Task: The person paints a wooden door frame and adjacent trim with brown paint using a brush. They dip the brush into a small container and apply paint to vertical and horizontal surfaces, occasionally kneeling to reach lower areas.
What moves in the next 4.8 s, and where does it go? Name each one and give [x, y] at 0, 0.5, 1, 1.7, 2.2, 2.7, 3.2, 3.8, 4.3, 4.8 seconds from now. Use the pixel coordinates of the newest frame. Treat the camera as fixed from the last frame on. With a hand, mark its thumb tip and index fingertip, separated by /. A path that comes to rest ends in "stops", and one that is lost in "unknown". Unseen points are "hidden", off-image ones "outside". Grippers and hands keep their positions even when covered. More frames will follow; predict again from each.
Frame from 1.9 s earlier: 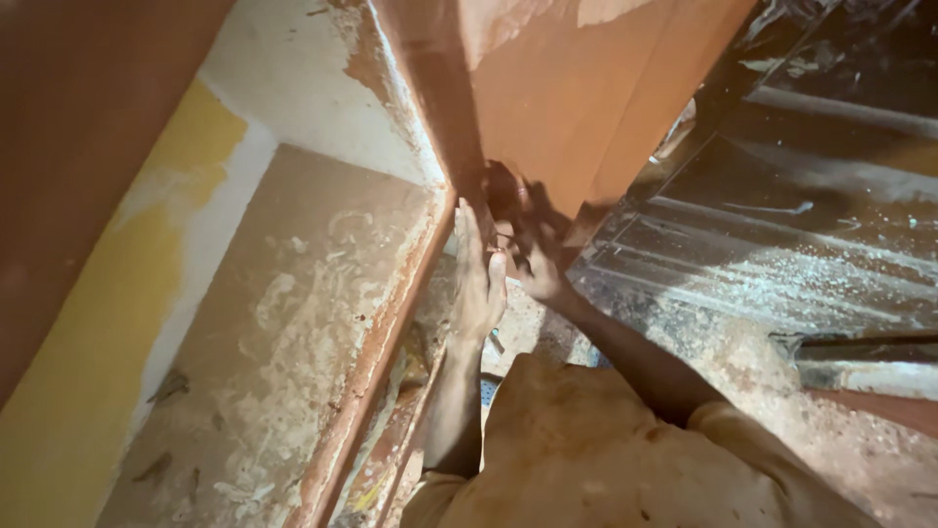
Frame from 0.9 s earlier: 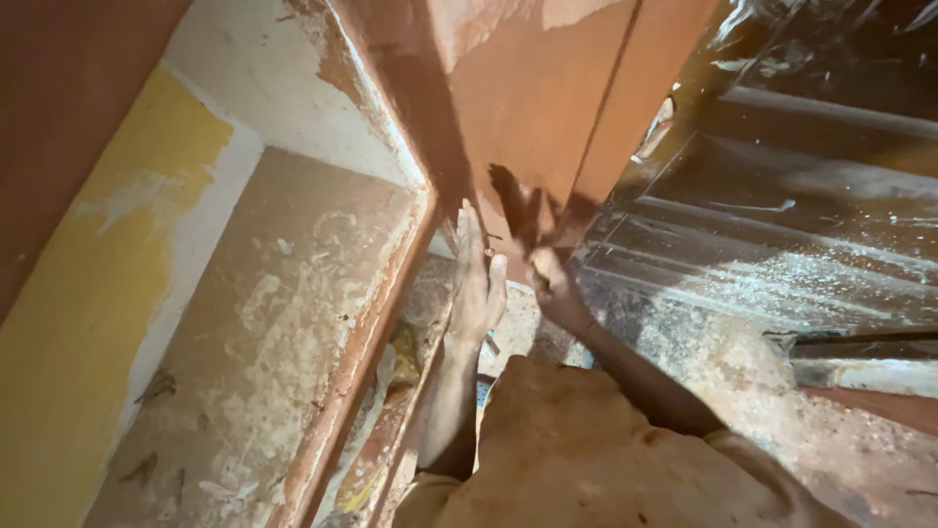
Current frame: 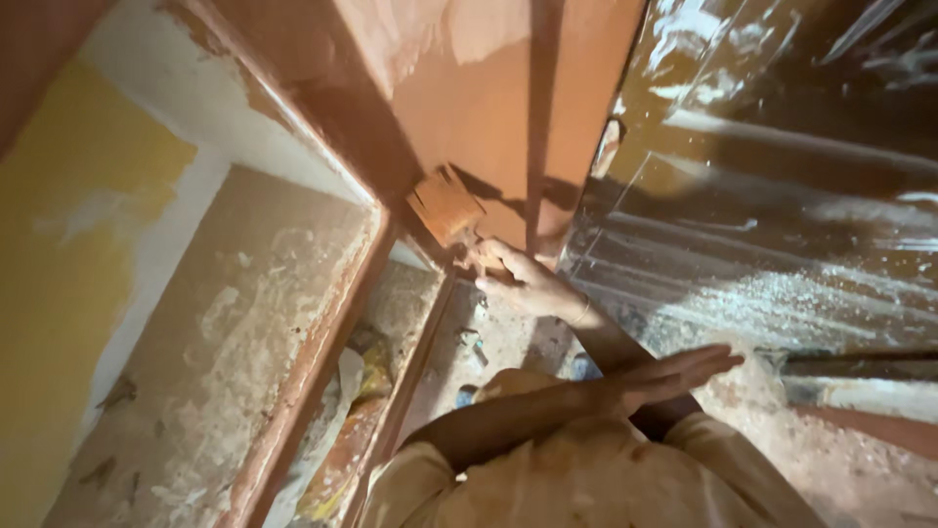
wide paintbrush with wooden handle: [457, 224] [520, 222] [546, 230] [554, 105] [546, 218] [582, 112] [571, 220] [580, 174] [562, 215] [563, 162]
left hand: [635, 432]/[712, 357] [653, 357]/[704, 331] [489, 263]/[486, 236] [485, 239]/[461, 207] [483, 233]/[458, 204] [497, 231]/[470, 201] [508, 233]/[484, 201] stops
right hand: [478, 279]/[472, 242] [541, 286]/[530, 263] [550, 277]/[548, 263] [585, 191]/[580, 177] [551, 258]/[547, 253] [585, 189]/[579, 181] [575, 252]/[568, 244] [585, 232]/[581, 222] [578, 259]/[575, 259] [573, 223]/[575, 215]

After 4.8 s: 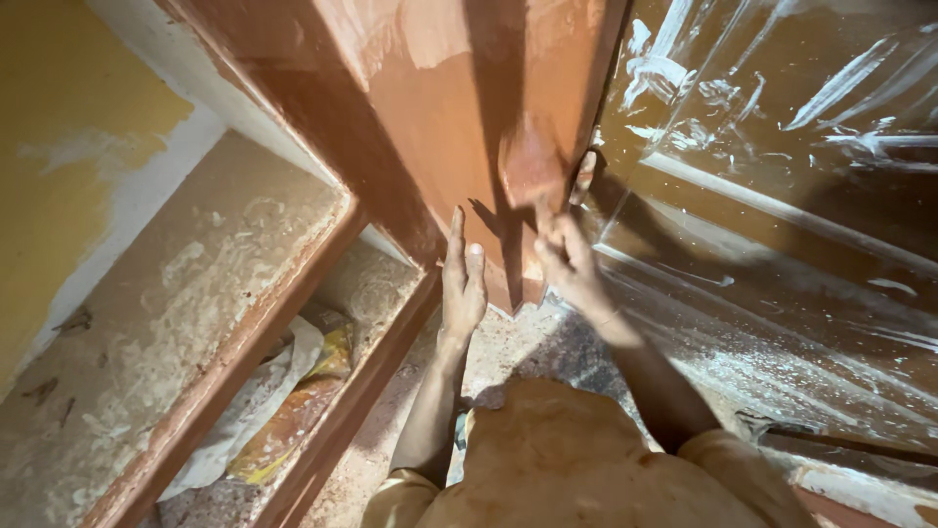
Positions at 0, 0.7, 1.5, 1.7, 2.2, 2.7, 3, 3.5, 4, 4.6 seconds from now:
wide paintbrush with wooden handle: [536, 185] [542, 207] [498, 270] [503, 239] [480, 240] [458, 238] [421, 156] [447, 268] [411, 144] [461, 251]
left hand: [477, 246]/[457, 212] [470, 248]/[452, 216] [443, 243]/[427, 210] [441, 242]/[426, 210] [423, 245]/[409, 211] [408, 261]/[399, 230] [397, 264]/[387, 233] [378, 276]/[366, 243] [284, 309]/[245, 264] [332, 322]/[282, 272]
right hand: [541, 247]/[544, 239] [566, 273]/[560, 261] [511, 316]/[511, 303] [516, 312]/[514, 298] [470, 292]/[469, 278] [465, 263]/[462, 258] [439, 246]/[436, 230] [452, 295]/[446, 266] [470, 206]/[452, 179] [466, 281]/[462, 275]

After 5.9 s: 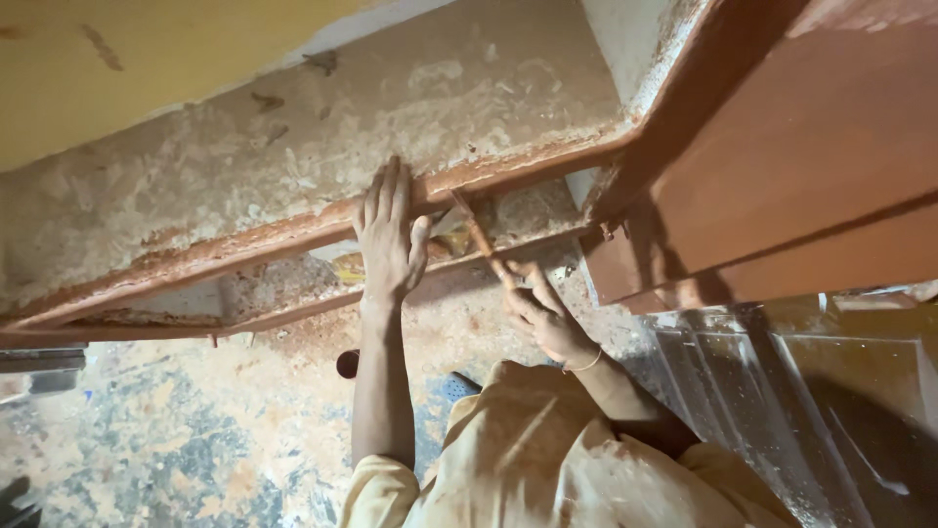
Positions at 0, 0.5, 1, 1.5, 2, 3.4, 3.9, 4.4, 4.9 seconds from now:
wide paintbrush with wooden handle: [481, 239] [635, 197] [589, 186] [525, 213] [705, 199] [322, 297] [402, 196] [419, 289] [382, 217]
left hand: [426, 212]/[400, 161] [424, 212]/[393, 158] [423, 203]/[394, 155] [432, 204]/[400, 158] [437, 209]/[392, 163] [278, 267]/[251, 217] stops
right hand: [512, 287]/[508, 266] [630, 261]/[633, 245] [610, 257]/[606, 229] [534, 268]/[535, 250] [693, 246]/[682, 234] [367, 333]/[351, 312] [417, 257]/[419, 235] [431, 331]/[433, 303] [400, 257]/[395, 244]

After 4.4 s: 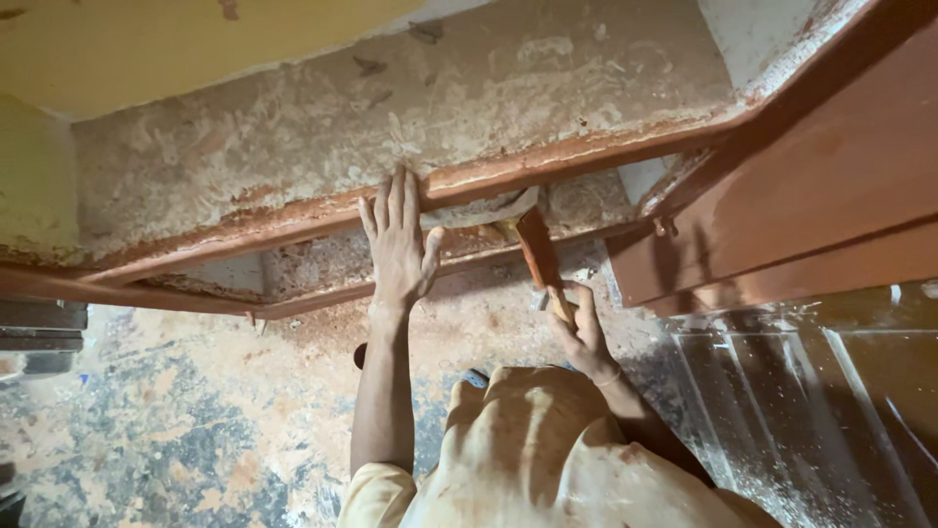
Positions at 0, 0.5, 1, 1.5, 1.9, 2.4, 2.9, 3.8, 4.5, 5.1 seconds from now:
wide paintbrush with wooden handle: [542, 264] [504, 191] [505, 262] [701, 202] [487, 239] [746, 193] [501, 241] [518, 220] [348, 290] [590, 239]
left hand: [442, 224]/[406, 172] [444, 220]/[411, 169] [448, 226]/[416, 172] [442, 225]/[410, 169] [429, 229]/[403, 171] [428, 227]/[402, 167] [429, 224]/[402, 167] [427, 226]/[399, 175] [279, 249]/[267, 211] [272, 257]/[254, 213]
right hand: [551, 307]/[554, 279] [518, 232]/[511, 220] [539, 323]/[532, 287] [702, 258]/[702, 227] [503, 299]/[500, 259] [733, 232]/[740, 212] [539, 296]/[528, 266] [545, 284]/[539, 260] [384, 333]/[374, 305] [568, 276]/[574, 257]

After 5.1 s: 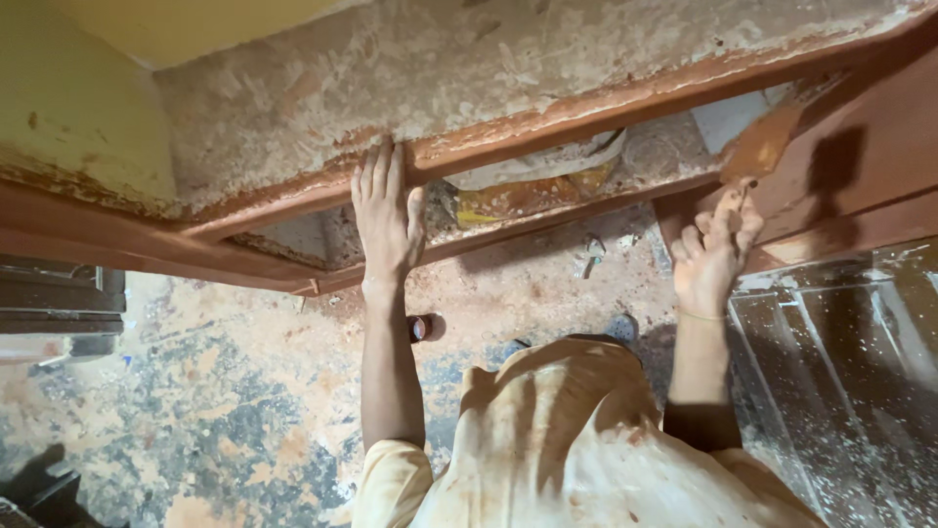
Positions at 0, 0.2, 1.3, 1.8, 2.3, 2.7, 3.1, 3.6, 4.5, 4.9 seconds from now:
wide paintbrush with wooden handle: [752, 161] [572, 180] [536, 215] outside [796, 117] outside [876, 91] outside outside [856, 165]
left hand: [417, 185]/[394, 140] [418, 181]/[397, 139] [432, 160]/[400, 124] [520, 133]/[488, 103] [633, 103]/[604, 62] [627, 99]/[590, 61] [618, 102]/[584, 66] [616, 96]/[580, 63] [863, 73]/[823, 15] [865, 79]/[836, 16]
right hand: [723, 203]/[726, 184] [568, 235]/[574, 224] [583, 255]/[582, 238] [932, 165]/[934, 158] [828, 182]/[828, 179] [916, 168]/[937, 149] [891, 169]/[905, 142] outside outside [858, 197]/[869, 172]

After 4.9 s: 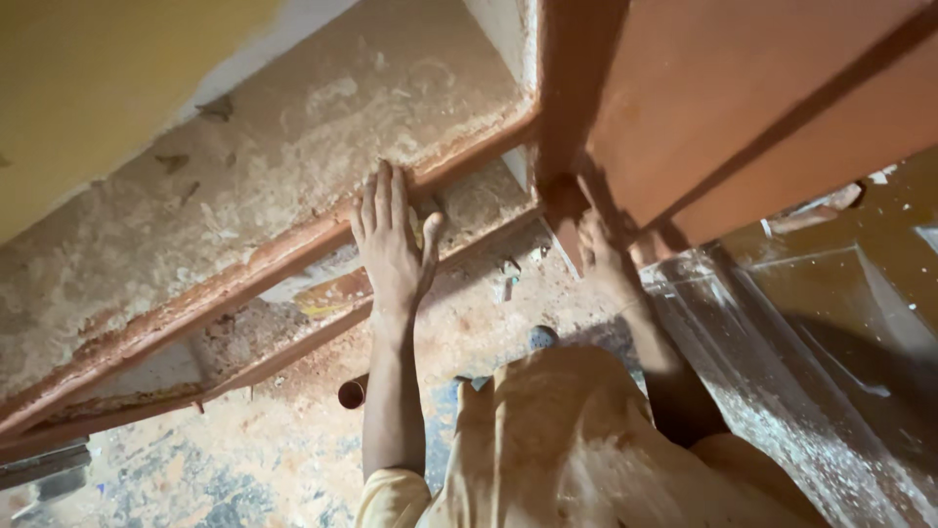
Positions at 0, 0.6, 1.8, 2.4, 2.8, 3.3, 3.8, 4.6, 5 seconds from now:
wide paintbrush with wooden handle: [569, 205] [566, 167] [542, 179] [298, 340] [363, 264] [265, 311] [253, 324] [248, 328] [370, 282]
left hand: [437, 209]/[393, 161] [434, 208]/[388, 164] [251, 312]/[179, 302] [172, 388]/[114, 374] [124, 397]/[66, 383] [97, 400]/[55, 378] [79, 420]/[48, 388] [88, 402]/[57, 379] [88, 409]/[41, 390]
right hand: [582, 233]/[580, 209] [578, 215]/[582, 201] [546, 242]/[549, 234] [338, 392]/[330, 372] [410, 316]/[397, 297] [277, 369]/[279, 346] [300, 382]/[293, 359] [293, 363]/[283, 363] [397, 324]/[388, 324]

